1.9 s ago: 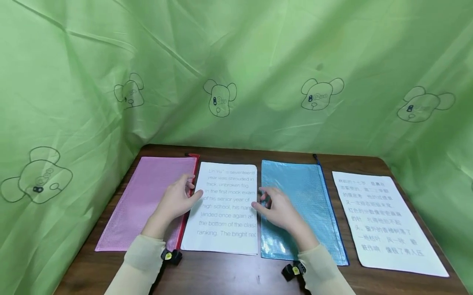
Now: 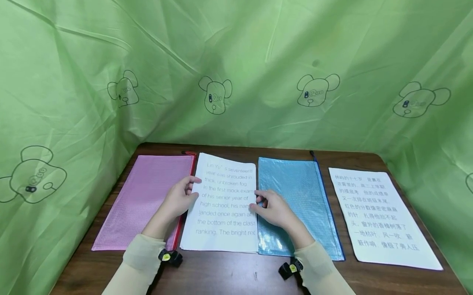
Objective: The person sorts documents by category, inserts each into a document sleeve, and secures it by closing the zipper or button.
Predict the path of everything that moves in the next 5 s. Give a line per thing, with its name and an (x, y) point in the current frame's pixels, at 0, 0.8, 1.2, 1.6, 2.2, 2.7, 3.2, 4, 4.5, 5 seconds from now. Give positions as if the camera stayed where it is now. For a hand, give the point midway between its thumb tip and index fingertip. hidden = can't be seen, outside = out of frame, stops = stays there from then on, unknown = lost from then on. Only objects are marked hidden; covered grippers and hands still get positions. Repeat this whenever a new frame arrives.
white paper stack with English text: (223, 202) (225, 189) (226, 190) (225, 190) (232, 188) (242, 187) (241, 189) stops
left hand: (196, 188) (194, 179) (195, 178) (194, 177) (198, 178) (183, 190) (179, 195) (178, 198) (177, 200) (180, 196)
right hand: (252, 200) (253, 186) (251, 188) (250, 188) (257, 186) (266, 183) (265, 184) stops

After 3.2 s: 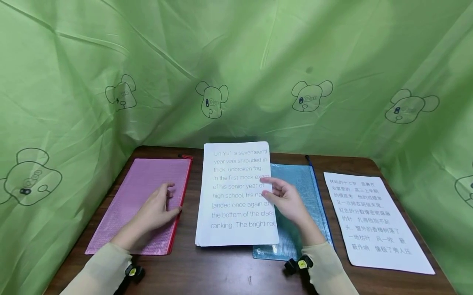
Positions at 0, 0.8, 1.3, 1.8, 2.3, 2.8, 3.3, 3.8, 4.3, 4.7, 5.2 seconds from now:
white paper stack with English text: (236, 192) (237, 194) (237, 196) (237, 195) (234, 199) (237, 202) (239, 205) (231, 198) (227, 193) (225, 190) (218, 191)
pink zipper document sleeve: (149, 202) (147, 203) (147, 203) (150, 201) (159, 194) (166, 195) (166, 195) (167, 194) (166, 194) (167, 194) (170, 195)
left hand: (175, 198) (174, 201) (173, 203) (176, 199) (181, 186) (190, 189) (191, 190) (191, 191) (192, 190) stops
right hand: (261, 187) (261, 188) (260, 189) (260, 190) (257, 191) (259, 191) (259, 193) (252, 186) (249, 178) (247, 179) (241, 180)

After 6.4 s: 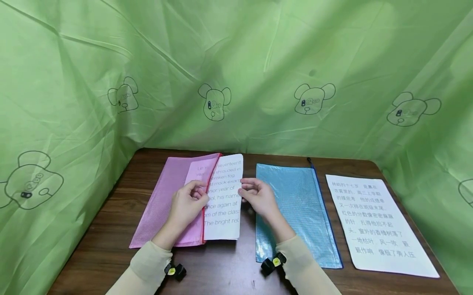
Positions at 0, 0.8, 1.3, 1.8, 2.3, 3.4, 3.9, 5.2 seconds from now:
white paper stack with English text: (209, 197) (203, 199) (200, 201) (197, 203) (195, 205) (194, 208) stops
pink zipper document sleeve: (180, 200) (186, 202) (187, 203) (190, 204) (190, 206) (189, 208) (190, 209) (192, 210)
left hand: (203, 192) (210, 195) (212, 196) (215, 198) (216, 199) (214, 201) (210, 196) (223, 165)
right hand: (238, 187) (228, 191) (223, 194) (220, 195) (219, 196) (235, 188) (243, 181) (229, 168)

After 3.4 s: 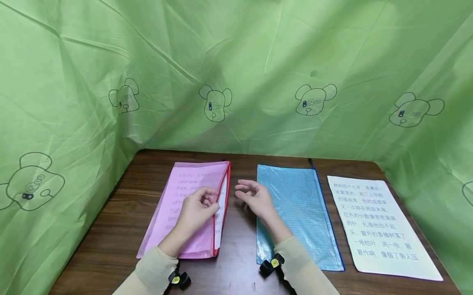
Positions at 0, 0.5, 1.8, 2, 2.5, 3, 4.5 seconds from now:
left hand: (214, 202) (211, 197) (224, 166) (224, 169) (225, 166) (226, 166) (222, 161)
right hand: (236, 189) (244, 182) (230, 169) (229, 170) (231, 168) (229, 168) (228, 176)

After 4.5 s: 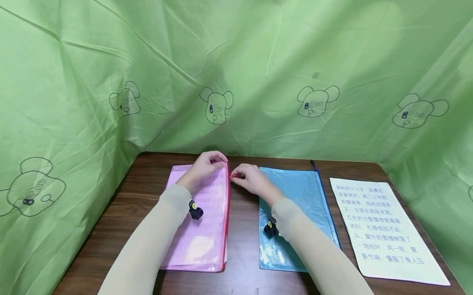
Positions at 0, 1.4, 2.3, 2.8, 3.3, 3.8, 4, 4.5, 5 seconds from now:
white paper stack with English text: (197, 213) (196, 213) (195, 211) (191, 209) (186, 210) (178, 207) (177, 207) stops
pink zipper document sleeve: (194, 213) (194, 213) (193, 211) (190, 209) (184, 210) (175, 206) (175, 206) stops
left hand: (223, 163) (201, 150) (196, 148) (200, 147) (202, 150) (204, 154) (204, 155) (207, 158) (212, 156)
right hand: (229, 179) (235, 220) (243, 239) (239, 243) (241, 241) (268, 223) (283, 214) (311, 204) (334, 196)

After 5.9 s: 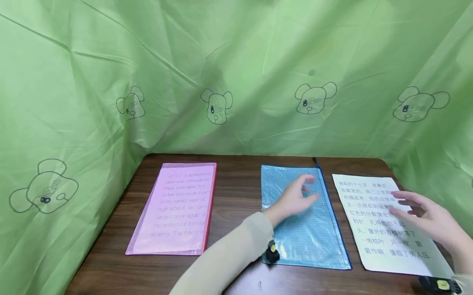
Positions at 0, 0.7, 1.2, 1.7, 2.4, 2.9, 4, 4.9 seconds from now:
white paper stack with Chinese text: (384, 223) (384, 223) (382, 223) (387, 223) (354, 192) (306, 191) (294, 194) (312, 191)
left hand: (319, 187) (352, 208) (354, 212) (354, 210) (318, 183) (276, 177) (263, 185) (271, 191)
right hand: (395, 205) (411, 211) (407, 214) (405, 215) (389, 185) (340, 189) (319, 192) (338, 191)

